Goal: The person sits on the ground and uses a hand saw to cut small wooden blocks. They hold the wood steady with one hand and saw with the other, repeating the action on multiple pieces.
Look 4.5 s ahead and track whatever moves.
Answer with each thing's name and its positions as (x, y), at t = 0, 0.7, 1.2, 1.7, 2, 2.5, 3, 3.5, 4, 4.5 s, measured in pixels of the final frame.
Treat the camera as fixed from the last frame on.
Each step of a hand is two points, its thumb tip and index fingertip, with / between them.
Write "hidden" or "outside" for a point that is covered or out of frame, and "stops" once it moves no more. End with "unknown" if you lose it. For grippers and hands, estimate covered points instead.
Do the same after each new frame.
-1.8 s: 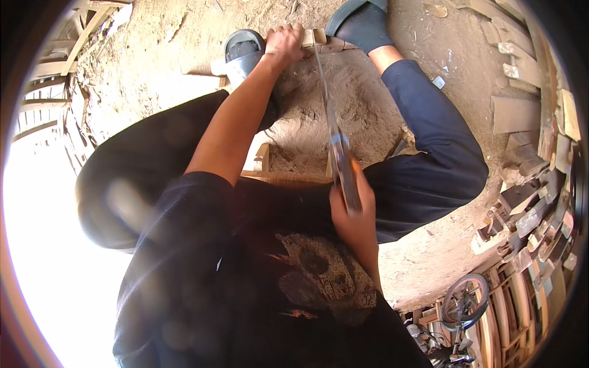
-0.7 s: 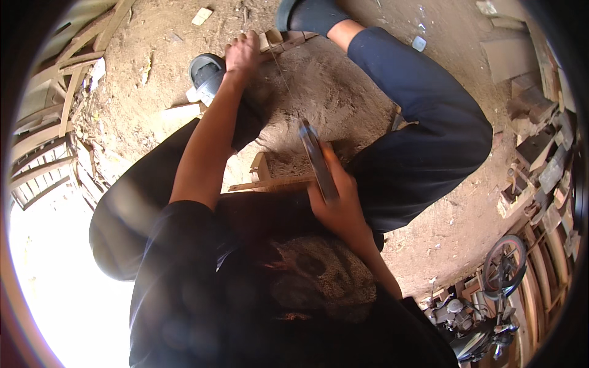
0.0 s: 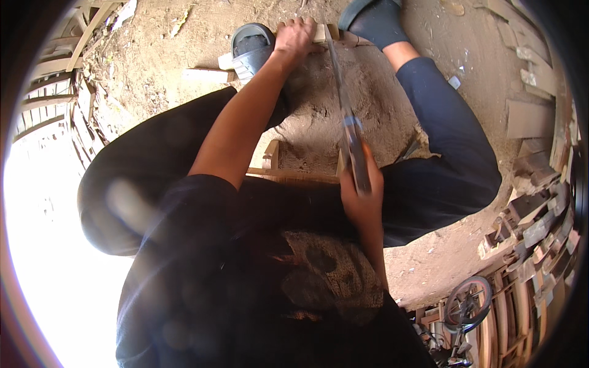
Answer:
hand saw: (350, 121) (344, 121) (354, 157) (351, 122) (350, 132) (353, 184) (352, 133) (354, 187) (352, 130) (351, 179)
right hand: (347, 170)/(358, 137) (345, 175)/(351, 142) (355, 204)/(365, 169) (350, 177)/(357, 142) (350, 194)/(359, 156) (349, 230)/(366, 193) (352, 197)/(361, 160) (353, 230)/(368, 194) (351, 193)/(359, 157) (350, 221)/(362, 188)

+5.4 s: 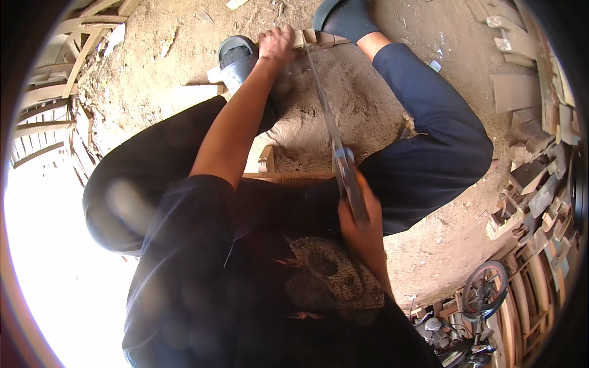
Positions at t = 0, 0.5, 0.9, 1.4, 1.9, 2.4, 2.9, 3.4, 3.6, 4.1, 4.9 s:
hand saw: (340, 151) (339, 142) (343, 122) (340, 126) (342, 152) (336, 135) (337, 149) (334, 138) (333, 136) (334, 139) (348, 169)
left hand: (299, 52)/(282, 33) (304, 54)/(287, 31) (299, 46)/(291, 35) (306, 46)/(291, 37) (300, 46)/(285, 36) (305, 49)/(285, 33) (304, 50)/(284, 28) (295, 50)/(281, 30) (297, 47)/(282, 30) (290, 44)/(286, 31) (287, 46)/(282, 33)
right hand: (346, 200)/(352, 163) (347, 197)/(350, 169) (354, 174)/(355, 146) (350, 182)/(353, 145) (349, 210)/(358, 167) (342, 189)/(347, 156) (342, 203)/(352, 164) (338, 191)/(346, 155) (338, 188)/(346, 154) (340, 191)/(343, 162) (355, 225)/(359, 190)

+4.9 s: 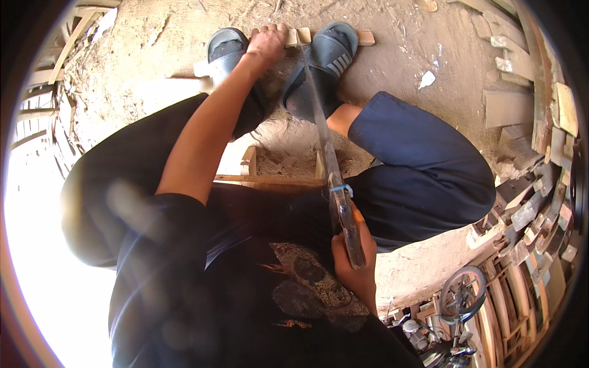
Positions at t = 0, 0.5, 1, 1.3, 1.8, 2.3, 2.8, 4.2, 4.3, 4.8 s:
hand saw: (336, 180) (326, 152) (324, 144) (327, 132) (328, 186) (322, 151) (326, 160) (327, 178) (329, 185) (323, 133)
left hand: (281, 45)/(277, 31) (281, 49)/(281, 31) (282, 51)/(280, 32) (284, 50)/(282, 32) (288, 52)/(281, 28) (287, 50)/(279, 29) (287, 49)/(279, 29) (293, 53)/(275, 32) stops
right hand: (340, 238)/(346, 203) (331, 208)/(340, 169) (326, 197)/(334, 165) (329, 195)/(333, 163) (327, 237)/(337, 204) (325, 208)/(331, 172) (330, 212)/(340, 175) (328, 217)/(343, 177) (329, 223)/(343, 183) (324, 194)/(333, 156)

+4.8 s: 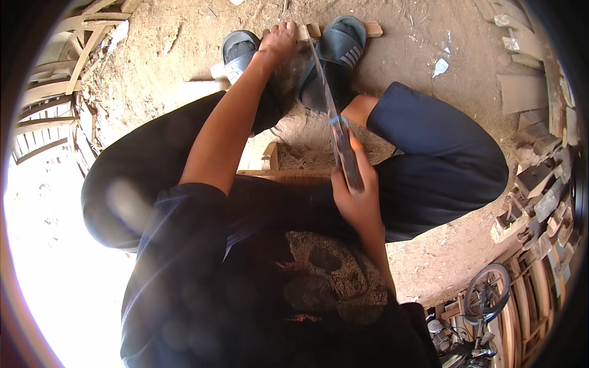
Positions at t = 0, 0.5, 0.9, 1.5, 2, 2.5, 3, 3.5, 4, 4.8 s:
hand saw: (336, 121) (341, 151) (352, 146) (355, 147) (361, 158) (389, 189) (365, 165) (354, 166) (347, 130) (354, 169)
left hand: (303, 45)/(289, 28) (301, 45)/(291, 23) (299, 45)/(294, 34) (301, 47)/(297, 38) (309, 45)/(297, 32) (295, 45)/(290, 35) (302, 44)/(292, 22) (304, 46)/(292, 39) (302, 46)/(292, 38) (302, 44)/(289, 35)
right hand: (341, 182)/(348, 144) (346, 204)/(355, 166) (359, 198)/(367, 163) (359, 202)/(370, 166) (364, 210)/(377, 174) (386, 256)/(402, 217) (370, 220)/(384, 180) (359, 211)/(370, 174) (355, 195)/(362, 157) (355, 212)/(365, 170)

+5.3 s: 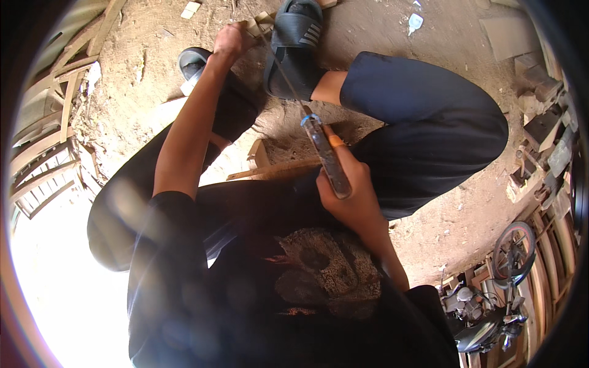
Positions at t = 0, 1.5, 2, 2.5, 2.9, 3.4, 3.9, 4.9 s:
hand saw: (310, 120) (332, 161) (324, 130) (332, 136) (327, 142) (324, 143) (329, 158) (308, 125)
right hand: (331, 185)/(333, 139) (345, 204)/(344, 163) (349, 190)/(347, 147) (358, 197)/(354, 153) (352, 197)/(348, 155) (343, 197)/(339, 159) (343, 204)/(343, 162) (320, 183)/(328, 137)

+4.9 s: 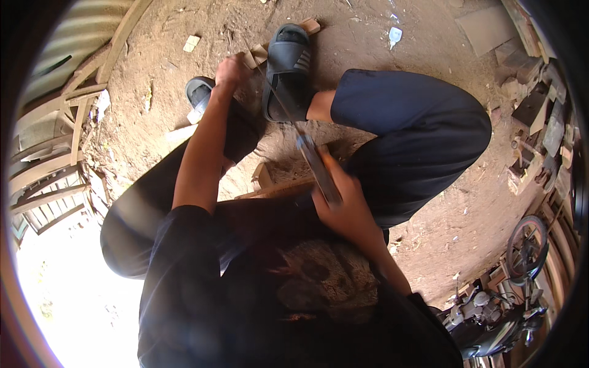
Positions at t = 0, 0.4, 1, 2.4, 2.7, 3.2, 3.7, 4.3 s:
hand saw: (304, 142) (308, 163) (298, 130) (299, 127) (298, 126) (318, 170) (299, 134) (438, 88)
left hand: (250, 67)/(245, 55) (252, 69)/(240, 60) (257, 67)/(241, 58) (262, 66)/(243, 56) (262, 68)/(243, 58) (261, 64)/(242, 56) (260, 66)/(241, 57) (251, 58)/(240, 45)
right hand: (318, 194)/(322, 151) (321, 215)/(324, 176) (312, 189)/(313, 150) (319, 187)/(317, 151) (316, 185)/(321, 142) (326, 216)/(331, 171) (316, 183)/(319, 144) (446, 199)/(451, 147)

